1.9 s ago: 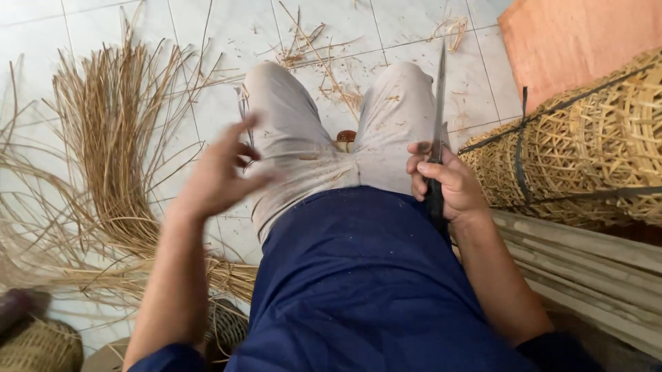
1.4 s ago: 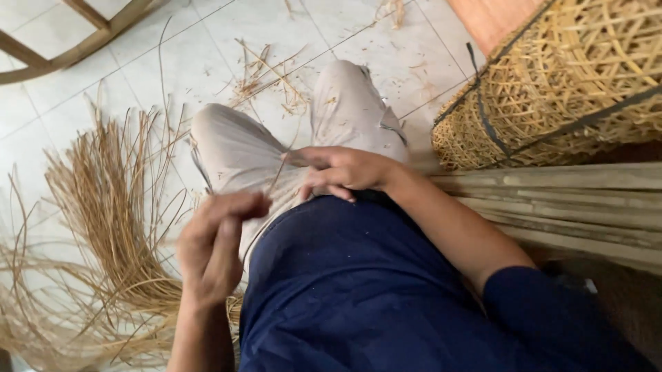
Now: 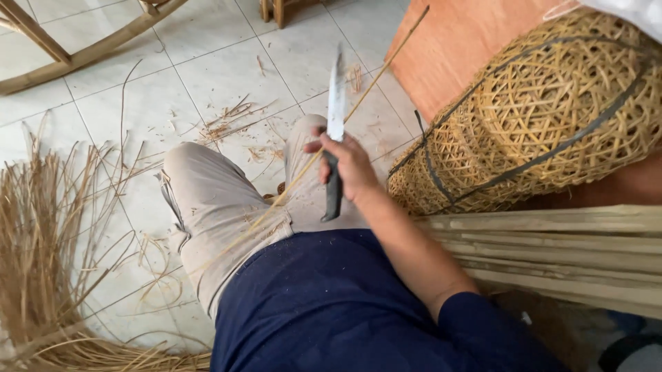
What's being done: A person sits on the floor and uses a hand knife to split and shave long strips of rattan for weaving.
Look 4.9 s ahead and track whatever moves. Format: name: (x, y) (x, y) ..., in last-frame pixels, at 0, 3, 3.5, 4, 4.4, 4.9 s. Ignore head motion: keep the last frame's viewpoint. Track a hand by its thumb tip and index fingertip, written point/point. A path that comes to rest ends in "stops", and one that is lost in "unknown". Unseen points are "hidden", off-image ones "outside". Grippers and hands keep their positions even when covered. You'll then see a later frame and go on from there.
black-handled knife: (335, 136) (333, 141) (357, 134) (336, 140) (321, 159) (327, 157)
long thin rattan strip: (284, 194) (253, 225) (274, 202) (273, 217) (296, 214) (287, 240)
right hand: (324, 135)/(318, 132) (313, 166)/(309, 133) (337, 133)/(343, 114) (318, 151)/(316, 138) (300, 189)/(295, 185) (308, 204)/(310, 189)

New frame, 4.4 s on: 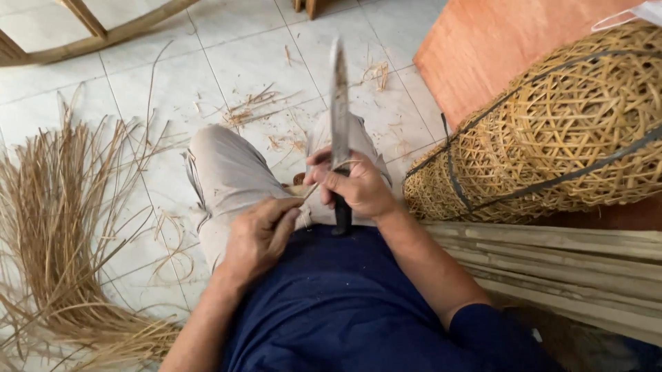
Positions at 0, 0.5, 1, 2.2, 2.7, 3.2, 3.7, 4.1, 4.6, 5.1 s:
black-handled knife: (340, 139) (347, 138) (354, 138) (312, 192) (304, 199) (304, 202) (304, 204) (293, 194) (365, 160) (285, 205)
long thin rattan strip: (307, 194) (295, 220) (308, 216) (277, 229) (284, 231) (285, 231) (285, 231) (283, 225) (284, 221) (274, 234)
left hand: (297, 214)/(303, 201) (281, 225)/(287, 219) (306, 221)/(320, 218) (312, 203)/(316, 214) (318, 219)/(325, 220) (322, 218)/(320, 231) (325, 219)/(324, 229) (317, 209)/(317, 212) (293, 212)/(304, 206) (306, 212)/(325, 217)
right hand: (314, 169)/(310, 164) (321, 186)/(325, 170) (326, 193)/(327, 178) (330, 216)/(332, 155) (328, 221)/(324, 167) (327, 224)/(318, 172) (323, 226)/(309, 174) (317, 216)/(307, 180) (363, 178)/(352, 144) (313, 225)/(299, 166)

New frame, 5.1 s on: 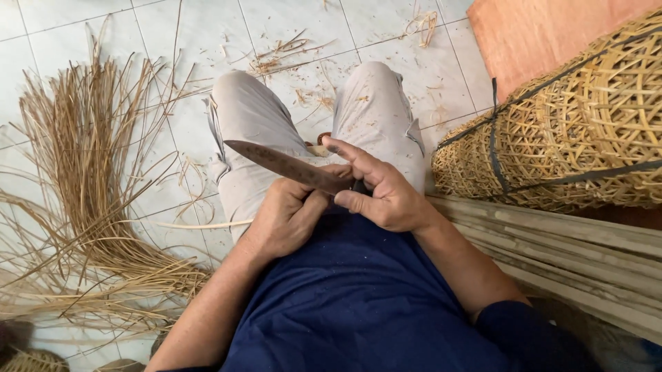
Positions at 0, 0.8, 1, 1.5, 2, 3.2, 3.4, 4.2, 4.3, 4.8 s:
black-handled knife: (308, 175) (311, 179) (312, 169) (313, 181) (341, 149) (308, 175) (302, 174) (321, 162) (306, 183) (322, 162)
long thin rattan strip: (295, 205) (297, 208) (296, 203) (295, 199) (310, 193) (297, 197) (297, 197) (302, 193) stops
left hand: (330, 183)/(350, 191) (334, 199)/(343, 196) (326, 193)/(332, 192) (320, 188)/(321, 167) (323, 189)/(330, 183) (322, 185)/(327, 190) (322, 182)/(326, 189) (315, 183)/(324, 184) (314, 186)/(327, 186) (314, 189)/(323, 194)
right hand: (336, 198)/(326, 133) (335, 202)/(329, 143) (338, 195)/(337, 139) (339, 200)/(326, 151) (357, 174)/(341, 155) (337, 196)/(332, 139) (333, 196)/(331, 137) (334, 189)/(326, 142) (333, 196)/(326, 142) (350, 174)/(338, 152)

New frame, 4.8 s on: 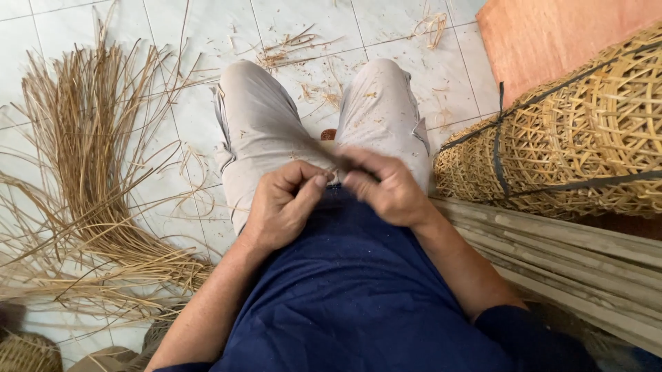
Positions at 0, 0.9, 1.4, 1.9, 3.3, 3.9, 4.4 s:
black-handled knife: (331, 155) (416, 108) (348, 158) (324, 173) (378, 127) (311, 180) (402, 119)
long thin rattan strip: (312, 186) (310, 201) (312, 193) (311, 191) (316, 200) (315, 189) (312, 188)
left hand: (322, 181)/(331, 187) (315, 198)/(318, 217) (317, 196)/(317, 213) (321, 191)/(320, 194) (315, 197)/(317, 211) (311, 192)/(317, 203) (306, 194)/(312, 204)
right hand: (358, 169)/(347, 146) (405, 132)/(404, 94) (366, 171)/(346, 135) (355, 183)/(342, 157) (374, 163)/(355, 121) (346, 196)/(321, 163) (396, 140)/(391, 103)

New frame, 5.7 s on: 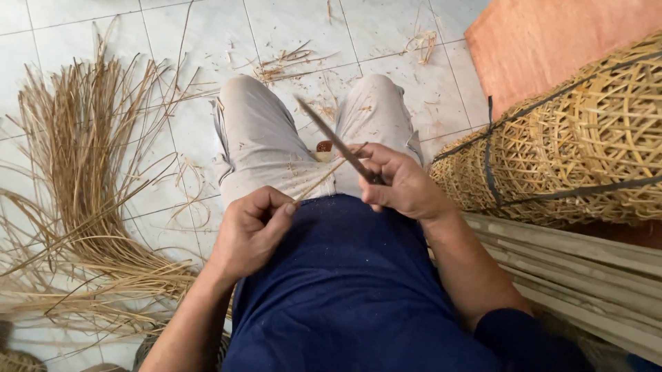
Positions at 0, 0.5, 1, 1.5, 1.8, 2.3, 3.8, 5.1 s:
black-handled knife: (346, 153) (383, 126) (374, 126) (359, 137) (359, 143) (370, 130) (317, 195) (331, 177)
long thin rattan strip: (297, 199) (294, 208) (292, 211) (289, 210) (291, 206) (302, 201) (300, 206) (288, 211)
left hand: (290, 209)/(295, 213) (288, 216)/(291, 219) (285, 217)/(287, 219) (284, 216)/(285, 219) (287, 212)/(288, 214) (297, 207)/(304, 204) (323, 199)/(330, 194) (343, 188)/(324, 199)
right hand: (363, 189)/(348, 151) (359, 172)/(357, 153) (358, 170)/(352, 154) (351, 186)/(346, 166) (349, 196)/(346, 180) (350, 184)/(349, 156) (342, 214)/(325, 180) (334, 179)/(325, 136)

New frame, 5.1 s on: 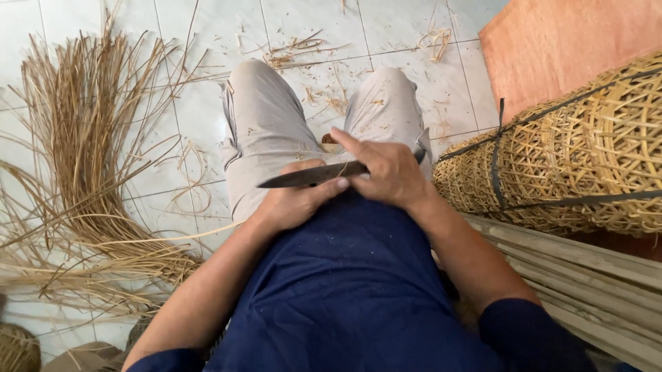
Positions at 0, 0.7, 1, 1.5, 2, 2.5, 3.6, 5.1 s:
black-handled knife: (339, 170) (373, 112) (404, 109) (405, 115) (384, 140) (407, 116) (417, 145) (326, 186)
long thin rattan strip: (295, 202) (303, 179) (298, 150) (335, 141) (329, 175) (309, 175) (318, 194) (320, 200)
left hand: (351, 182)/(331, 192) (359, 160)/(349, 171) (330, 143)/(316, 129) (346, 140)/(358, 130) (336, 177)/(347, 176) (306, 179)/(312, 174) (316, 199)/(319, 201) (316, 205)/(322, 202)
right hand: (342, 173)/(336, 128) (381, 107)/(375, 94) (404, 117)/(399, 110) (377, 130)/(371, 121) (358, 158)/(356, 158) (413, 122)/(379, 117) (410, 149)/(393, 102) (356, 206)/(329, 167)

